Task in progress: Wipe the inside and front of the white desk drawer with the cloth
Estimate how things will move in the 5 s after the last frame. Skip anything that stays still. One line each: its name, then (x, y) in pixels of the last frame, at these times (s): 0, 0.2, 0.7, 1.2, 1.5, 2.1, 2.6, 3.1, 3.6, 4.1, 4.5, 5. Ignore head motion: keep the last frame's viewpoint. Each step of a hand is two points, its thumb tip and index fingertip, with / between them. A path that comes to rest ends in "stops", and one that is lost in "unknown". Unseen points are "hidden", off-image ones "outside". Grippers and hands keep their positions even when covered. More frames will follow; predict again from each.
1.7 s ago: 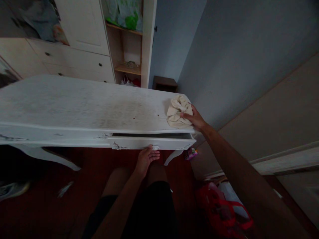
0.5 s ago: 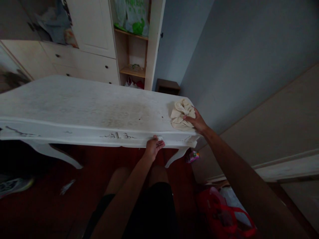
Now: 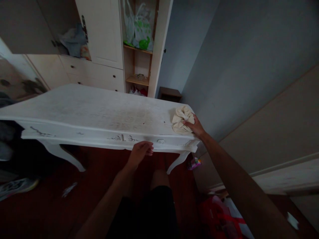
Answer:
cream cloth: (183, 120) (183, 120) (182, 119) (179, 119) (171, 127) (128, 148) (141, 152) (164, 156) (178, 149) (164, 148) (133, 146) (130, 149)
left hand: (152, 143)/(152, 144) (130, 119)/(133, 121) (122, 111)/(122, 113) (118, 108)/(119, 111) (117, 108)/(118, 110) stops

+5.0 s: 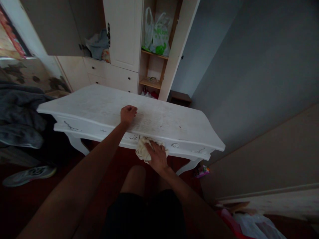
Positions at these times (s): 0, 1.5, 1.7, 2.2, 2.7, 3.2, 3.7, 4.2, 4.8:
cream cloth: (146, 150) (194, 162) (199, 153) (177, 119) stops
right hand: (148, 158)/(145, 143) (198, 164)/(193, 153) (202, 154)/(199, 141) (180, 124)/(180, 111) (185, 119)/(185, 110) (208, 124)/(209, 124) (218, 120)/(213, 129) (210, 121)/(207, 127) (211, 124)/(209, 124)

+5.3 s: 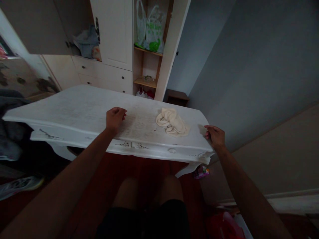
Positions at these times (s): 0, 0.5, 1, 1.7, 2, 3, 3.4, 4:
right hand: (206, 127)/(205, 126) (206, 127)/(205, 127) (206, 127)/(205, 127) (206, 126)/(205, 127) (207, 127)/(205, 127) (212, 134)/(208, 134) (182, 155)/(176, 161) (174, 149)/(169, 154)

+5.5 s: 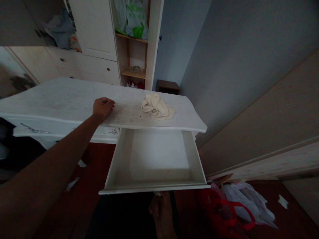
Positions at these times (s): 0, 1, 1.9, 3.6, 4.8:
cream cloth: (157, 107) (157, 107) (164, 122) (173, 137) (172, 167)
left hand: (114, 103)/(114, 105) (138, 102)/(136, 100) (158, 130)/(164, 116) (183, 139)/(180, 131) (181, 179)/(182, 170)
right hand: (163, 187)/(157, 200) (153, 184)/(151, 185) (155, 187)/(154, 182) (154, 188)/(150, 200) (159, 188)/(155, 199)

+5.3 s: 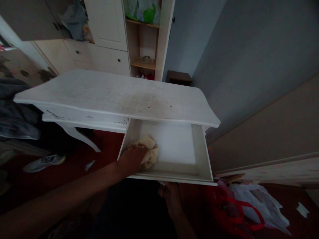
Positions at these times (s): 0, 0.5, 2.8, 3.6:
cream cloth: (162, 143) (148, 129) (149, 130) (191, 131)

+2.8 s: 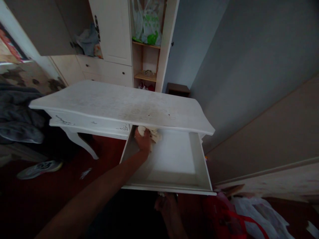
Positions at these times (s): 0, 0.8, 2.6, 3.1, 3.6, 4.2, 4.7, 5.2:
cream cloth: (149, 136) (188, 139) hidden (167, 175) (138, 165) (141, 151) (148, 158) (146, 140)
left hand: (147, 129)/(145, 126) (186, 133)/(181, 130) unknown

